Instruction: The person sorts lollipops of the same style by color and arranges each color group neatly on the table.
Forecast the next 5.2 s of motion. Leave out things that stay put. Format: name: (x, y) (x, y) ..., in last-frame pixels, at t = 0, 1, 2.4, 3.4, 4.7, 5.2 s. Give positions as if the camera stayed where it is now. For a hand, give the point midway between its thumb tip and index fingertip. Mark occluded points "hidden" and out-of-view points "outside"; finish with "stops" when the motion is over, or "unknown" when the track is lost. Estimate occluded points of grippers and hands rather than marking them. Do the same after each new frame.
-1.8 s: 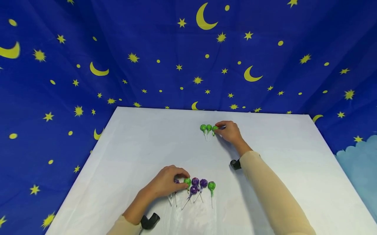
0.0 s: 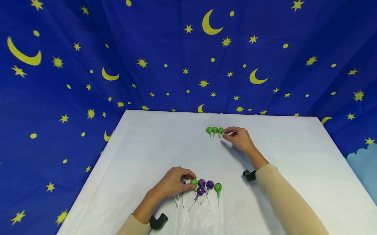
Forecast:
green lollipop: (194, 183) (194, 183) (194, 182) (192, 173) (195, 155) (196, 152)
left hand: (194, 184) (194, 183) (194, 183) (192, 173) (195, 155) (196, 152)
right hand: (222, 134) (218, 154) (214, 187) stops

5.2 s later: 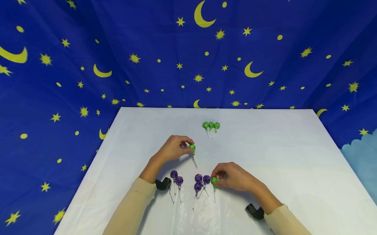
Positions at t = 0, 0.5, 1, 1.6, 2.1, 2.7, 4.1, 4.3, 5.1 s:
green lollipop: (192, 148) (194, 146) (195, 143) (195, 141) (194, 139) (196, 134) (199, 128) stops
left hand: (192, 148) (194, 146) (195, 143) (195, 142) (194, 139) (196, 134) (198, 127) stops

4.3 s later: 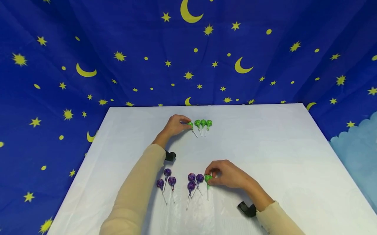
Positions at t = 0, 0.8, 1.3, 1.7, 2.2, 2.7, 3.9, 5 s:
left hand: (190, 124) (191, 123) (190, 121) (188, 120) (187, 120) (184, 129) (173, 141) (160, 165)

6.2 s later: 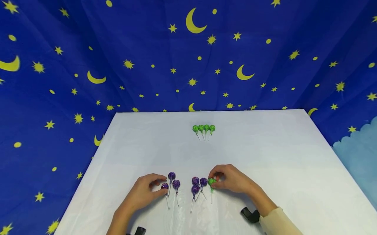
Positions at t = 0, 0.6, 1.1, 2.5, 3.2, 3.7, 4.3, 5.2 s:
green lollipop: (211, 182) (211, 182) (211, 179) (218, 156) (222, 144) (220, 138) (218, 132) (217, 130)
right hand: (209, 183) (209, 182) (209, 180) (217, 155) (221, 144) (220, 137) (217, 131) (216, 128)

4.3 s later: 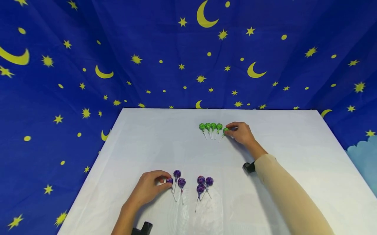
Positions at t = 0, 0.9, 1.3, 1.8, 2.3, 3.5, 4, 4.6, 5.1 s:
purple lollipop: (170, 181) (170, 181) (170, 181) (170, 181) (170, 181) (170, 181) (169, 181) (169, 179) (173, 175)
left hand: (170, 182) (170, 182) (171, 182) (170, 181) (170, 181) (170, 182) (170, 182) (170, 180) (174, 175)
right hand: (224, 130) (224, 127) (226, 127) (220, 134) (214, 152) (206, 180) (207, 183) stops

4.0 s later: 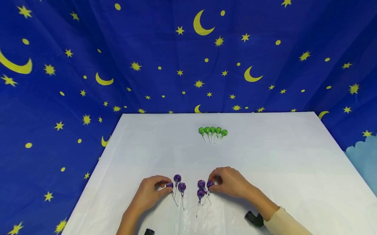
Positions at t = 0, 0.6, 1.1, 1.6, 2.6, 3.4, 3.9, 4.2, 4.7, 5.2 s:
purple lollipop: (170, 185) (169, 184) (173, 178) (180, 174) (198, 159) (209, 153) (211, 149) (211, 146) stops
left hand: (170, 186) (170, 184) (174, 179) (181, 175) (199, 161) (210, 154) (212, 149) (212, 147) (213, 145) (214, 144)

